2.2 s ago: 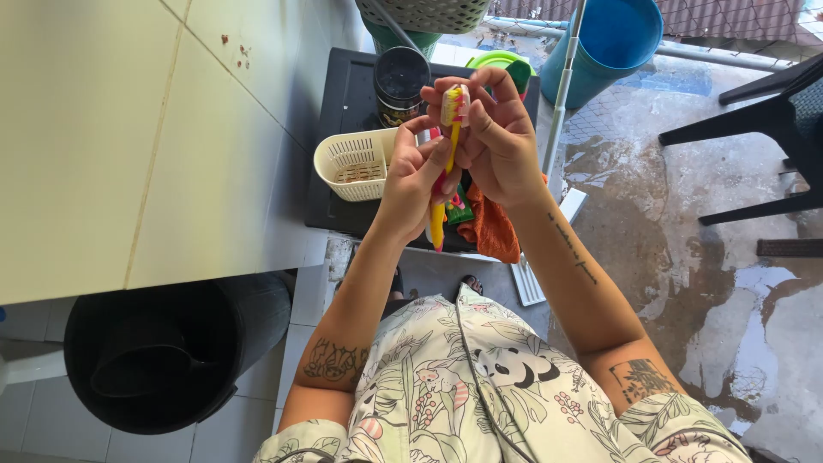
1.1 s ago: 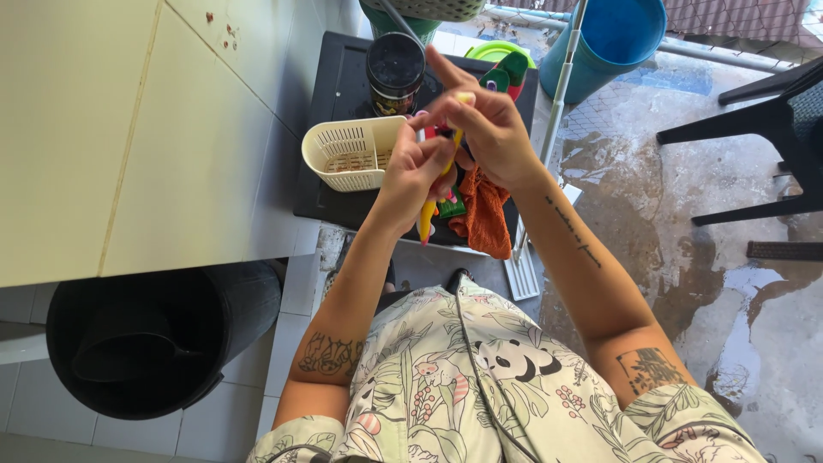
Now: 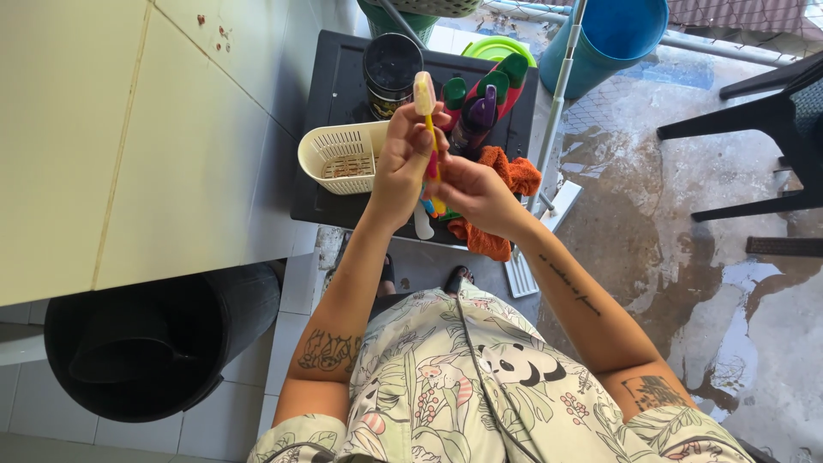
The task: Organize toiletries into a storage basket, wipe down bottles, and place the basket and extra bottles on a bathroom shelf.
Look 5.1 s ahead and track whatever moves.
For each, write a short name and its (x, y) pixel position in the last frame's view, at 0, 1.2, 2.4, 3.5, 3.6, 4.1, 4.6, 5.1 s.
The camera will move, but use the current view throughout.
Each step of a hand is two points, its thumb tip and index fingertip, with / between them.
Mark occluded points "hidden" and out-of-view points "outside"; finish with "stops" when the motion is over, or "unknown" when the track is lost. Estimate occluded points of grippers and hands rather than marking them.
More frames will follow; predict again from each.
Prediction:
yellow and pink toothbrush: (432, 147) (441, 137) (371, 145) (371, 145) (371, 145) (371, 145) hidden hidden
cream slotted plastic basket: (347, 158) (347, 158) (396, 157) (339, 148) (340, 136) (318, 128) (341, 147) (338, 139)
orange cloth: (496, 206) (496, 206) (496, 206) (467, 201) (422, 227) (343, 265) (370, 152) (375, 155)
left hand: (430, 130)/(438, 105) (353, 73)/(367, 83) (408, 190)/(393, 173) (291, 165)/(314, 156) (303, 160)/(324, 148) (296, 155)/(320, 134) (344, 174)/(365, 165) (352, 149)/(372, 171)
right hand: (434, 186)/(422, 171) (437, 174)/(445, 170) (469, 179)/(470, 175) (554, 152)/(543, 127) (545, 141)/(540, 109) (515, 131)/(514, 155) (386, 145)/(396, 83) (382, 135)/(383, 84)

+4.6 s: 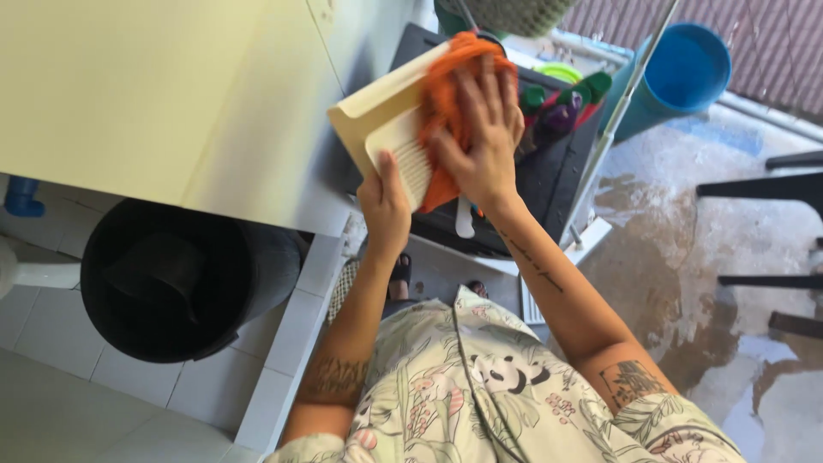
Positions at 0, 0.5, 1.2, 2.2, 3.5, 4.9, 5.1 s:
cream slotted plastic basket: (399, 122) (398, 108) (447, 129) (455, 101) (437, 125) (480, 196) (488, 185)
orange cloth: (453, 109) (456, 112) (568, 158) (648, 162) (569, 149) (559, 118) (561, 81)
left hand: (386, 156)/(406, 152) (400, 133)/(412, 158) (405, 129)/(423, 128) (430, 130)/(462, 111) (381, 106)/(406, 121) (424, 93)/(414, 144) (416, 88)/(427, 135)
right hand: (433, 134)/(455, 76) (432, 123)/(443, 75) (534, 79)/(511, 57) (512, 146)/(544, 113) (495, 148)/(503, 119) (505, 136)/(512, 98) (522, 99)/(515, 78)

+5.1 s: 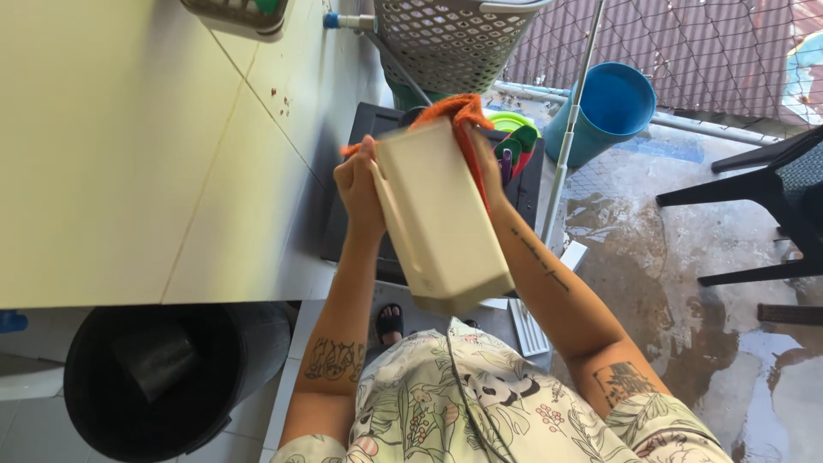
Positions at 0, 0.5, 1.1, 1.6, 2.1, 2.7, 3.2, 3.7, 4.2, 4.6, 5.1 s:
cream slotted plastic basket: (440, 216) (381, 133) (394, 118) (390, 125) (405, 169) (389, 141) (384, 140) (384, 154) (404, 162) (397, 167) (396, 182)
orange cloth: (460, 118) (469, 182) (460, 174) (456, 175) (454, 119) (454, 223) (474, 123) (437, 175) (457, 154) (421, 152) (449, 101)
left hand: (363, 142)/(379, 180) (307, 154)/(341, 147) (371, 176)/(426, 164) (361, 174)/(391, 143) (366, 202)/(393, 185) (344, 174)/(359, 166) (382, 173)/(378, 167) (419, 203)/(398, 182) (429, 224)/(347, 164) (431, 205)/(375, 171) (394, 220)/(358, 171)
right hand: (462, 140)/(455, 123) (460, 181)/(465, 152) (417, 197)/(418, 184) (454, 144)/(435, 126) (463, 143)/(473, 108) (488, 167)/(454, 160) (452, 148)/(444, 140) (414, 204)/(407, 157) (462, 98)/(463, 126) (393, 139)/(404, 152) (467, 120)/(449, 105)

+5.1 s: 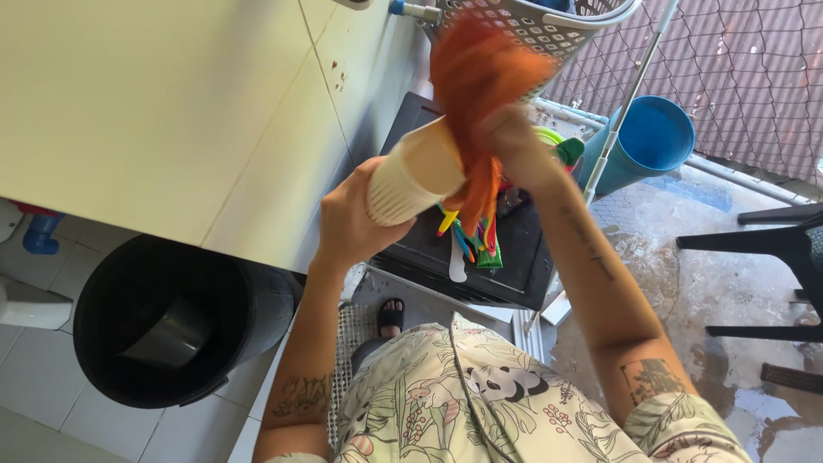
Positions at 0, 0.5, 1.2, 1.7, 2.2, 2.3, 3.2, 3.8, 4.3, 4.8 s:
yellow and pink toothbrush: hidden hidden hidden hidden hidden hidden (411, 142) (411, 142) (385, 159) (404, 188)
cream slotted plastic basket: (417, 174) (402, 178) (335, 126) (370, 116) (390, 111) (377, 104) (365, 146) (337, 130) stops
orange cloth: (478, 100) (472, 154) (498, 106) (457, 132) (415, 226) (411, 219) (502, 200) (467, 235) (443, 216) (466, 212)
left hand: (412, 210)/(383, 156) (408, 223)/(379, 170) (370, 189)/(317, 166) (388, 185)/(360, 170) (402, 188)/(361, 157) (400, 188)/(371, 157) (377, 226)/(333, 206) (381, 250)/(347, 243) (395, 214)/(386, 208) (430, 251)/(416, 243)
right hand: (494, 121)/(477, 105) (463, 131)/(448, 109) (519, 146)/(506, 124) (483, 130)/(471, 109) (459, 175)/(421, 170) (446, 182)/(420, 180) (538, 194)/(515, 201) (493, 226)/(479, 234) (451, 236)/(467, 215) (418, 225)/(424, 223)

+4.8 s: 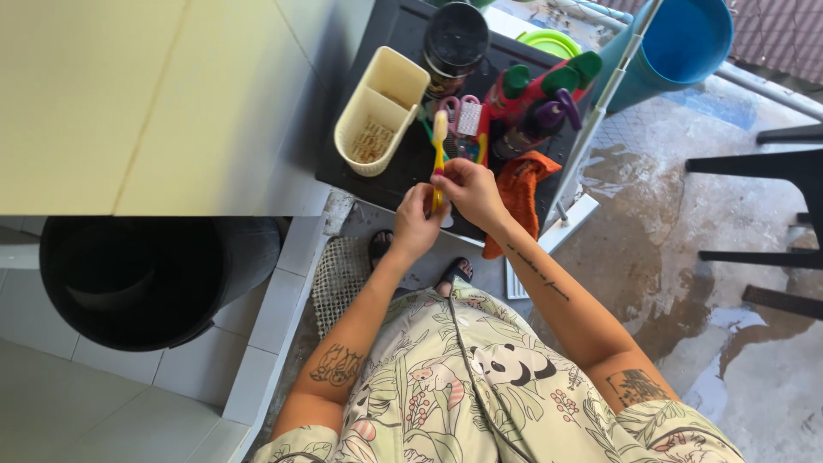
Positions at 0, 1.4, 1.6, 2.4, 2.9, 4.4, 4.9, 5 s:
yellow and pink toothbrush: (438, 165) (421, 127) (328, 115) (361, 141) (374, 130) (374, 130) (380, 139) (379, 139)
cream slotted plastic basket: (381, 111) (381, 111) (381, 111) (381, 111) (402, 142) (405, 131) stops
green toothbrush: (427, 129) (453, 140) (446, 86) (384, 137) (400, 125) hidden (393, 124) (393, 125)
pink-handled scissors: (458, 118) (458, 118) (458, 118) (458, 118) hidden (493, 79) (434, 89) (417, 102)
left hand: (447, 205)/(432, 195) (442, 128)/(428, 138) (375, 105)/(379, 93) (375, 134)/(360, 121) (373, 107)/(381, 97) (438, 126)/(446, 89) (387, 110)/(383, 96) (392, 110)/(388, 95)
right hand: (436, 176)/(442, 173) (447, 163)/(463, 155) (437, 100)/(447, 88) (388, 134)/(398, 136) (424, 118)/(421, 109) (488, 126)/(492, 120) (419, 110)/(416, 101) (413, 126)/(415, 123)

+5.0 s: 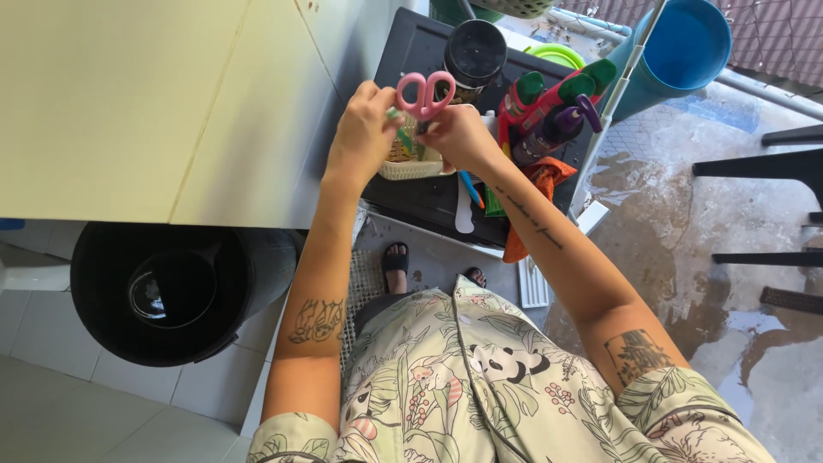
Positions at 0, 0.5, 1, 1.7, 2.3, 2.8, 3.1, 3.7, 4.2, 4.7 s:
yellow and pink toothbrush: (388, 145) (381, 144) (388, 145) (388, 142) (389, 139) (389, 139) (389, 139) (389, 139) (409, 139) (427, 139)
green toothbrush: (401, 134) (391, 128) (396, 137) (398, 143) (399, 127) (399, 127) (399, 127) (399, 127) (426, 133) (451, 138)
pink-handled scissors: (424, 109) (418, 116) (415, 122) (404, 129) (426, 124) stops
left hand: (400, 119)/(396, 105) (390, 111)/(384, 99) (396, 124)/(400, 114) (401, 119)/(402, 111) (511, 103)/(516, 96) (734, 195)/(734, 192) (748, 231)/(752, 223) (656, 170)/(657, 154) (422, 116)/(417, 116) (431, 123)/(419, 113)
right hand: (421, 135)/(422, 131) (433, 120)/(438, 114) (406, 142)/(403, 128) (449, 92)/(434, 98) (569, 97)/(559, 103) (792, 235)/(777, 244) (769, 280)/(788, 281) (689, 177)/(687, 140) (481, 146)/(472, 120) (444, 128)/(442, 111)

